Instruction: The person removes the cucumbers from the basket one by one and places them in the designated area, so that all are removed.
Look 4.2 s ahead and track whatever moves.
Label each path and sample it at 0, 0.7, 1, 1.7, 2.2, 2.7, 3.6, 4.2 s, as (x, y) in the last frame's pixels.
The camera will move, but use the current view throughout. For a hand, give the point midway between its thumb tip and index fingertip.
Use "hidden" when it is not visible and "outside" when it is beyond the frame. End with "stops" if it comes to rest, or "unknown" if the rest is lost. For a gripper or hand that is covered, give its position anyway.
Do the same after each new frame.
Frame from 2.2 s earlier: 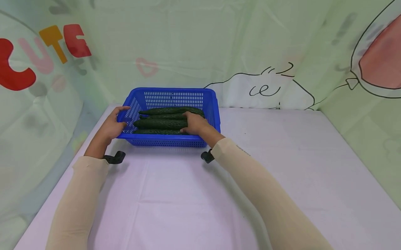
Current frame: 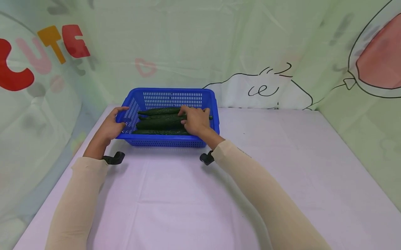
dark green cucumber: (174, 123) (174, 121) (175, 118) (177, 114) (186, 109) (207, 107) (250, 105) (257, 110)
right hand: (192, 118) (193, 114) (195, 113) (197, 110) (208, 106) (229, 104) (271, 104) (274, 109)

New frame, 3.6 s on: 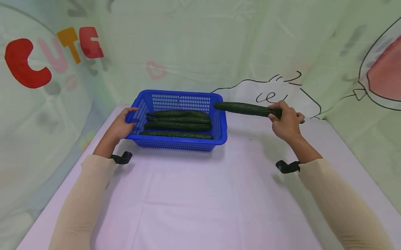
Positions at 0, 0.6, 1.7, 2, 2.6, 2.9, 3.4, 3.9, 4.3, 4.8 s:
dark green cucumber: (258, 110) (265, 116) (256, 121) stops
right hand: (279, 110) (282, 115) (275, 121) (275, 122) (256, 110) (231, 116) (202, 131) (198, 130) (200, 132) (201, 134)

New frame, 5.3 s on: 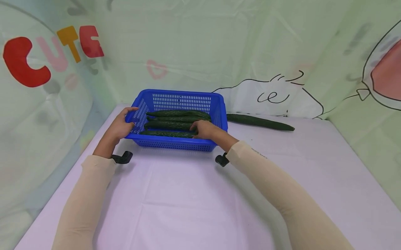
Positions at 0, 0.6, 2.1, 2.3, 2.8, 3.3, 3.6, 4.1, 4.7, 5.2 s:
dark green cucumber: (177, 134) (177, 134) (177, 134) (177, 134) (177, 134) (178, 133) (178, 133) (178, 132) (180, 130) (182, 127)
right hand: (201, 134) (201, 133) (200, 133) (200, 133) (200, 134) (198, 134) (197, 134) (197, 133) (200, 128) (201, 124)

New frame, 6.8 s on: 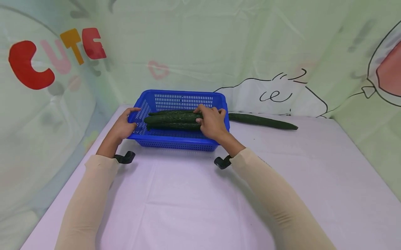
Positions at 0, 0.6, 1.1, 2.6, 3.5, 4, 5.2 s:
dark green cucumber: (184, 119) (188, 113) (199, 112) (266, 113) (275, 119) (265, 123) (263, 126)
right hand: (205, 115) (209, 111) (222, 109) (289, 112) (294, 116) (283, 121) (280, 125)

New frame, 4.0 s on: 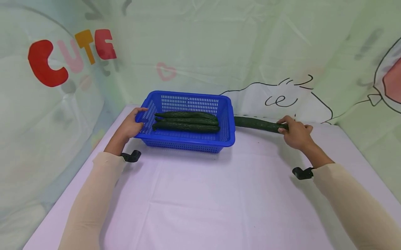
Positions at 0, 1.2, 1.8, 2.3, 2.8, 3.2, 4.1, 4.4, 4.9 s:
dark green cucumber: (271, 126) (268, 130) (268, 130) (267, 130) stops
right hand: (288, 125) (284, 130) (284, 130) (284, 130) (283, 131) (269, 124) (212, 135) (206, 136) (208, 138)

